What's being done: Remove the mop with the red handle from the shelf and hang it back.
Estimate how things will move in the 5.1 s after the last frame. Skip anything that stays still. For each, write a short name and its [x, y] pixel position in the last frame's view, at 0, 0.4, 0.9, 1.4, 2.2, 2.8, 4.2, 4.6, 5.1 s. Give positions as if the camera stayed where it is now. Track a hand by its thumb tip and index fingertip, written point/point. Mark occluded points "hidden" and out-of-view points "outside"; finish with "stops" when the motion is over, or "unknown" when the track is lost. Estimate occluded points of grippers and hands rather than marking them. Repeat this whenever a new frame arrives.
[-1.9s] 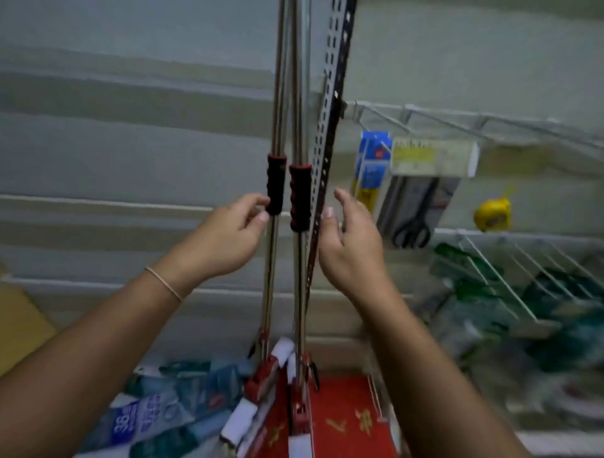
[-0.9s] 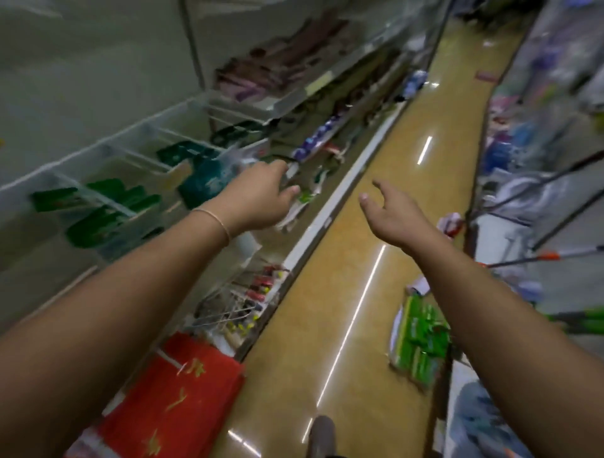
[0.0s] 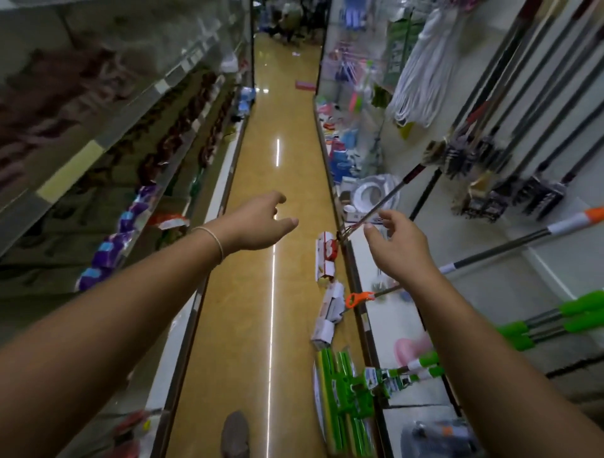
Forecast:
mop with red handle and red-black foam grip: [412, 175] [412, 175] [412, 175] [412, 175] [412, 175] [412, 175] [388, 159] [367, 140] [362, 141]
left hand: [300, 218]/[286, 193] [271, 143]/[266, 134] [289, 106]/[286, 102] [321, 76]/[317, 77] [363, 71]/[366, 73] [395, 96]/[401, 99] [396, 108]/[402, 111] [365, 126]/[376, 131] [356, 115]/[356, 128]
right hand: [366, 222]/[378, 210] [320, 162]/[335, 155] [322, 122]/[333, 118] [348, 96]/[356, 95] [382, 91]/[394, 95] [406, 115]/[417, 122] [395, 128]/[398, 130] [377, 103]/[383, 107] [369, 90]/[373, 93]

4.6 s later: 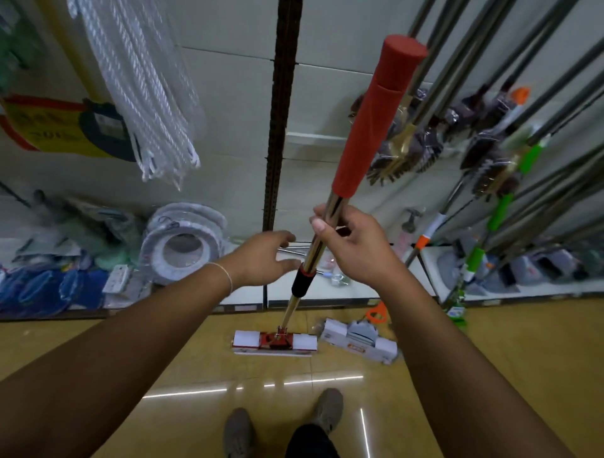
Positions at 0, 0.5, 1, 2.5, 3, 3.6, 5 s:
mop with red handle and red-black foam grip: [310, 263] [343, 280] [519, 308] outside outside outside outside
left hand: [301, 260]/[294, 236] [372, 292]/[348, 293] outside/[546, 341] outside outside outside outside
right hand: [317, 219]/[315, 207] [372, 241]/[369, 231] outside outside outside outside outside

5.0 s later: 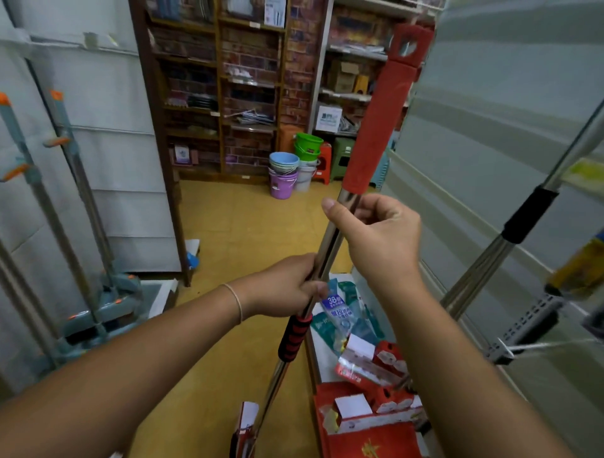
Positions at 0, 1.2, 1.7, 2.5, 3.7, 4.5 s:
mop with red handle and red-black foam grip: [307, 302] [387, 185] [431, 177] [446, 156] [454, 143] [472, 145]
left hand: [331, 282]/[329, 277] [403, 182]/[404, 177] [454, 171]/[452, 165] [471, 153]/[467, 142] [496, 122]/[497, 116] [524, 125]/[519, 116]
right hand: [327, 199]/[339, 207] [417, 110]/[418, 121] [478, 92]/[474, 104] [500, 74]/[497, 85] [509, 43]/[507, 58] [531, 35]/[540, 55]

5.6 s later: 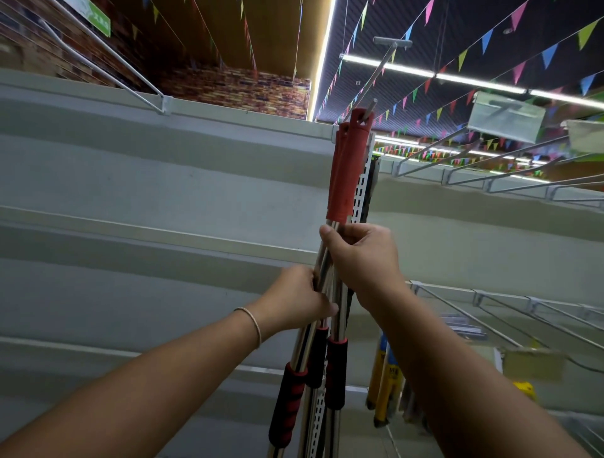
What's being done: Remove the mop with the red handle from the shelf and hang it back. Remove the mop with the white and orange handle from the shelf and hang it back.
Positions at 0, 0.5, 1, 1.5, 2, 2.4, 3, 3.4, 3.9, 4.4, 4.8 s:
mop with red handle and red-black foam grip: [301, 357] [307, 340] [305, 345] [297, 364] [297, 364] hidden hidden hidden hidden hidden hidden
left hand: [335, 306]/[328, 302] [341, 277]/[338, 287] [325, 307]/[321, 295] outside outside unknown
right hand: [322, 224]/[322, 240] [320, 218]/[330, 225] [325, 265]/[328, 270] outside outside unknown

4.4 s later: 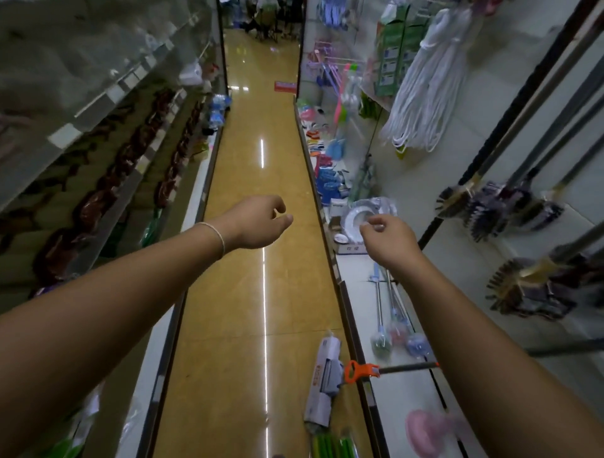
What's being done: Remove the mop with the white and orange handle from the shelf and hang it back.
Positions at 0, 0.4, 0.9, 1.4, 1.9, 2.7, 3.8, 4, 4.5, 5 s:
mop with white and orange handle: [538, 352] [538, 352] [538, 352] [538, 352] [538, 352] [494, 344] [402, 309] [387, 291] [397, 290] outside
left hand: [295, 213]/[286, 206] [348, 181]/[342, 187] [397, 202]/[389, 207] [437, 284]/[427, 286] [468, 310]/[461, 313] [461, 316]/[457, 318] [397, 317]/[407, 319] [382, 301]/[392, 304] [386, 309]/[391, 312] outside
right hand: [365, 222]/[368, 216] [400, 211]/[406, 210] [426, 257]/[433, 262] [475, 352]/[480, 363] [541, 349]/[545, 362] [538, 338]/[538, 341] [413, 291]/[415, 294] [397, 271]/[400, 270] [425, 266]/[432, 262] outside

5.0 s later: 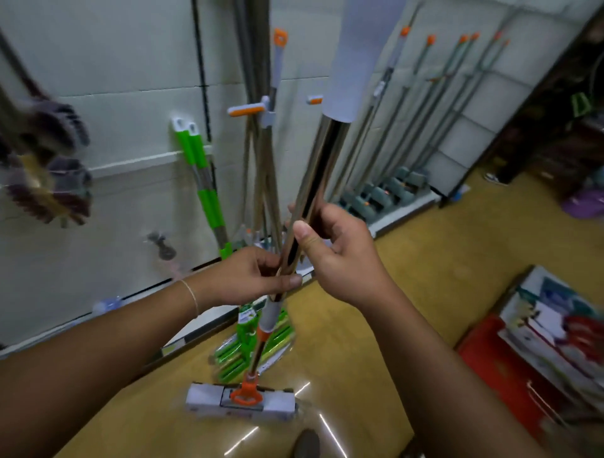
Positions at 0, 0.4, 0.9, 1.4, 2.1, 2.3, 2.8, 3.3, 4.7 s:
mop with white and orange handle: [288, 264] [418, 246] [518, 245] [544, 220] [566, 183] [573, 174] outside outside outside
left hand: [301, 278]/[280, 290] [456, 258]/[423, 265] [564, 248]/[522, 254] [561, 218]/[550, 218] [588, 175]/[576, 176] [593, 168]/[582, 169] outside outside outside
right hand: [297, 223]/[289, 213] [467, 206]/[460, 201] [585, 202]/[578, 195] [590, 173]/[583, 172] outside outside outside outside outside

